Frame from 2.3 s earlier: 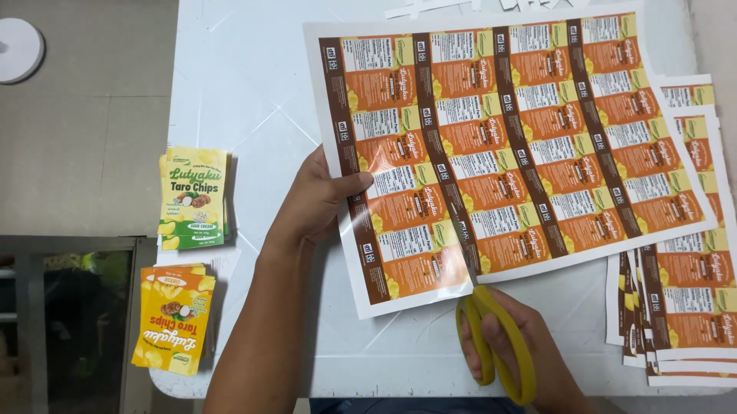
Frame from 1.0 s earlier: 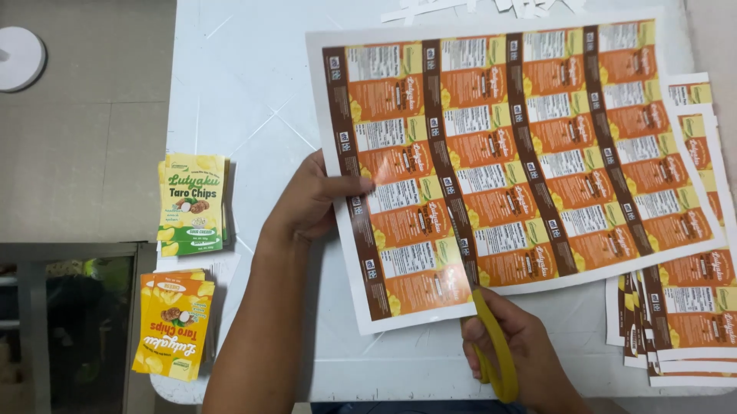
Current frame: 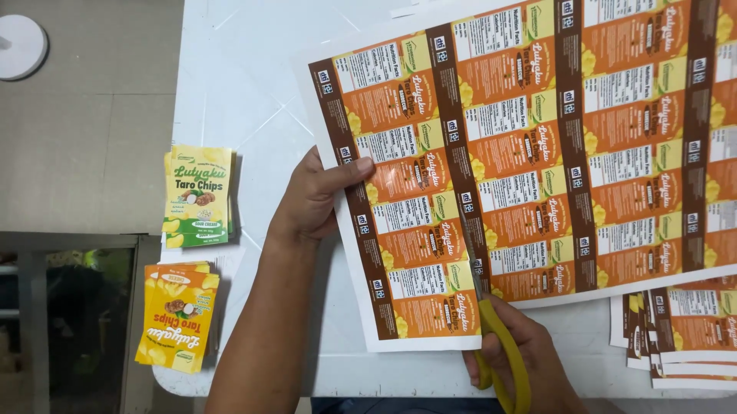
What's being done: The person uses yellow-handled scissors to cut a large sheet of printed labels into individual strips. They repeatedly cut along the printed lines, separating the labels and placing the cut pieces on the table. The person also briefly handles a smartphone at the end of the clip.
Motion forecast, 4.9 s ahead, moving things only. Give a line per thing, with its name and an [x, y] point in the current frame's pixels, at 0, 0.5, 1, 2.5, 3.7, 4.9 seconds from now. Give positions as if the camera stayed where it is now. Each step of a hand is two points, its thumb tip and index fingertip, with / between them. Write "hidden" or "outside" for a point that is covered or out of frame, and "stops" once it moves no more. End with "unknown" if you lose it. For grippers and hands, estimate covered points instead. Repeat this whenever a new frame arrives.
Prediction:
large sheet of orange printed labels: [541, 161] [536, 160] [530, 163] [546, 175] [551, 196] [537, 222]
left hand: [371, 167]/[379, 137] [374, 167]/[381, 136] [375, 170]/[382, 140] [380, 186]/[393, 154] [386, 202]/[399, 172] [392, 182]/[398, 162]
right hand: [485, 334]/[452, 300] [482, 334]/[455, 304] [494, 337]/[456, 303] [487, 327]/[459, 286] [485, 322]/[453, 287] [485, 322]/[465, 292]

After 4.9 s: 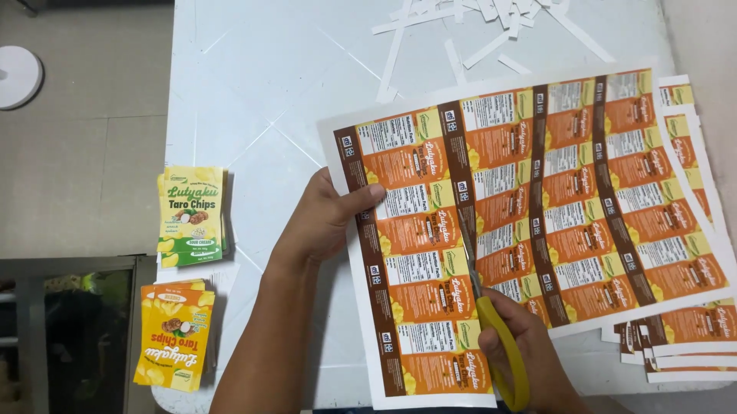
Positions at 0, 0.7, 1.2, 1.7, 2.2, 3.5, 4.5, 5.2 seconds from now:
yellow-handled scissors: [486, 310] [482, 301] [481, 301] [479, 288] [478, 286] [470, 263] [470, 246] [470, 228]
large sheet of orange printed labels: [526, 224] [524, 223] [522, 224] [529, 231] [527, 232] [529, 238] [531, 243] [532, 244]
left hand: [384, 191]/[389, 172] [382, 192]/[388, 171] [381, 193]/[387, 171] [387, 203]/[394, 182] [387, 203]/[394, 183] [388, 205]/[394, 183] [392, 207]/[399, 184] [403, 207]/[407, 187]
right hand: [482, 325]/[461, 295] [472, 315]/[458, 309] [471, 318]/[454, 290] [477, 305]/[448, 289] [470, 304]/[447, 282] [464, 280]/[458, 288] [460, 257]/[451, 267] [466, 232]/[461, 258]

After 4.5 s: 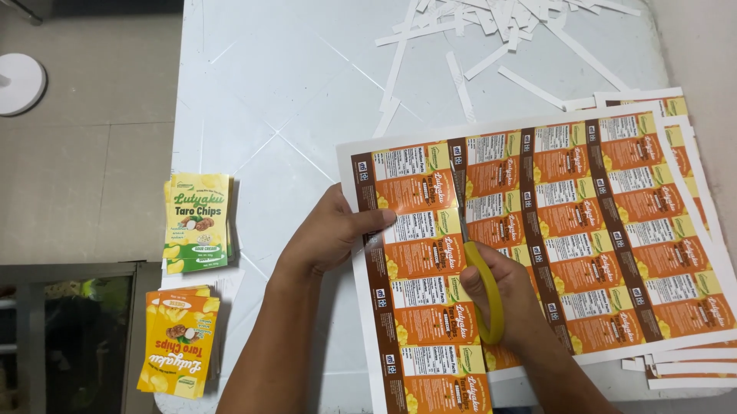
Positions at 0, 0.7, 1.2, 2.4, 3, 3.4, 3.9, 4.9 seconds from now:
yellow-handled scissors: [473, 255] [474, 237] [475, 229] outside [727, 350] [652, 300] [606, 312] [468, 338]
large sheet of orange printed labels: [534, 253] [536, 255] [547, 262] [639, 283] [625, 279] [586, 269] [458, 172] [430, 99]
single strip of orange labels: hidden hidden [420, 290] [707, 235] stops
left hand: [395, 216]/[403, 193] [406, 216]/[410, 196] [409, 222]/[411, 203] [664, 189]/[593, 133] [561, 290]/[549, 274] [509, 274]/[498, 240] [374, 210]/[375, 196] [333, 158]/[335, 143]
right hand: [463, 267]/[454, 277] [469, 242]/[464, 268] [475, 233]/[460, 259] outside outside/[682, 326] [670, 305]/[608, 304] [629, 335]/[564, 301] [463, 377]/[432, 316]

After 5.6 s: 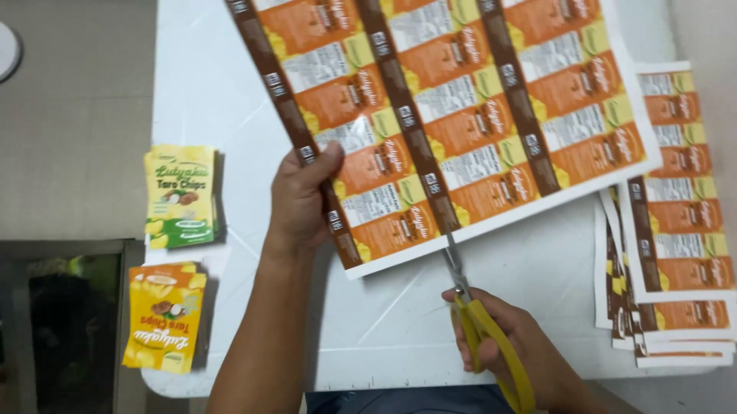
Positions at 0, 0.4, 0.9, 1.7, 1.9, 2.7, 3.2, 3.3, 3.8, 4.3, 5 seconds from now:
yellow-handled scissors: [473, 310] [482, 311] [486, 313] [484, 315] [484, 314] [481, 302] [482, 300] [481, 299] [482, 300] [481, 297] [478, 291]
large sheet of orange printed labels: [443, 92] [459, 110] [463, 110] [463, 111] [462, 110] [467, 109] [472, 117] [472, 116] [476, 125] [477, 133] [472, 127]
left hand: [338, 146]/[344, 133] [352, 157]/[359, 143] [356, 158]/[363, 143] [357, 161]/[365, 148] [357, 160]/[365, 147] [361, 162]/[370, 149] [367, 170]/[375, 157] [367, 170]/[376, 157] [369, 176]/[378, 163] [375, 185]/[383, 175] [375, 180]/[384, 175]
right hand: [488, 342]/[441, 297] [498, 345]/[450, 303] [501, 346]/[450, 303] [487, 344]/[454, 311] [482, 343]/[457, 309] [493, 330]/[449, 296] [484, 325]/[453, 297] [483, 325]/[454, 296] [492, 327]/[451, 301] [482, 318]/[469, 329] [467, 314]/[497, 307]

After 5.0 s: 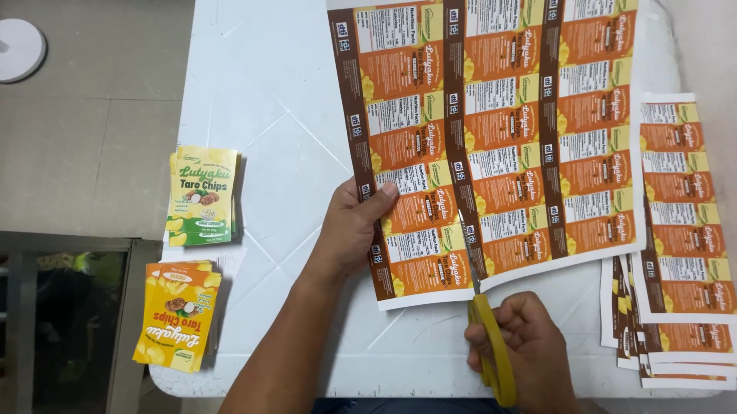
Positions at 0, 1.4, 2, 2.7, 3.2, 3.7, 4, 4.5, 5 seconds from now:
yellow-handled scissors: [481, 308] [494, 301] [503, 316] [499, 283] [499, 292] [496, 309] [496, 307] [497, 305] [498, 301]
large sheet of orange printed labels: [497, 147] [511, 163] [504, 159] [515, 148] [522, 162] [528, 202] [521, 203] [522, 202] [531, 218]
left hand: [395, 187]/[404, 183] [406, 200]/[418, 192] [404, 201]/[415, 193] [408, 204]/[420, 196] [416, 210]/[429, 195] [420, 197]/[426, 183] [419, 204]/[426, 192] [419, 200]/[426, 191] [425, 208]/[434, 198]
right hand: [469, 329]/[499, 325] [488, 317]/[455, 309] [476, 316]/[457, 292] [483, 287]/[460, 265] [480, 303]/[462, 277] [485, 319]/[468, 289] [487, 317]/[467, 283] [466, 336]/[467, 285] [487, 315]/[472, 283]

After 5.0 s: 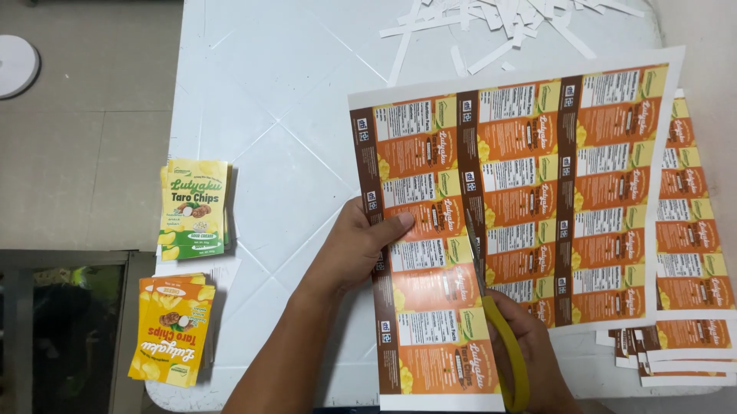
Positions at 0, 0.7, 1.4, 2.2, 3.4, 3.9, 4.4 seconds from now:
yellow-handled scissors: [489, 308] [491, 309] [491, 317] [489, 309] [491, 300] [491, 289] [489, 284]
large sheet of orange printed labels: [518, 224] [518, 231] [515, 239] [523, 255] [529, 272] [527, 275] [524, 277]
left hand: [413, 217]/[422, 207] [415, 222]/[425, 214] [402, 187]/[407, 177] [408, 201]/[416, 196] [416, 214]/[426, 207] [418, 219]/[428, 210] [419, 220]/[428, 212]
right hand: [479, 323]/[464, 290] [465, 327]/[459, 286] [460, 341]/[454, 298] [483, 318]/[457, 288] [480, 321]/[460, 280] [471, 304]/[454, 283] [462, 298]/[452, 274]

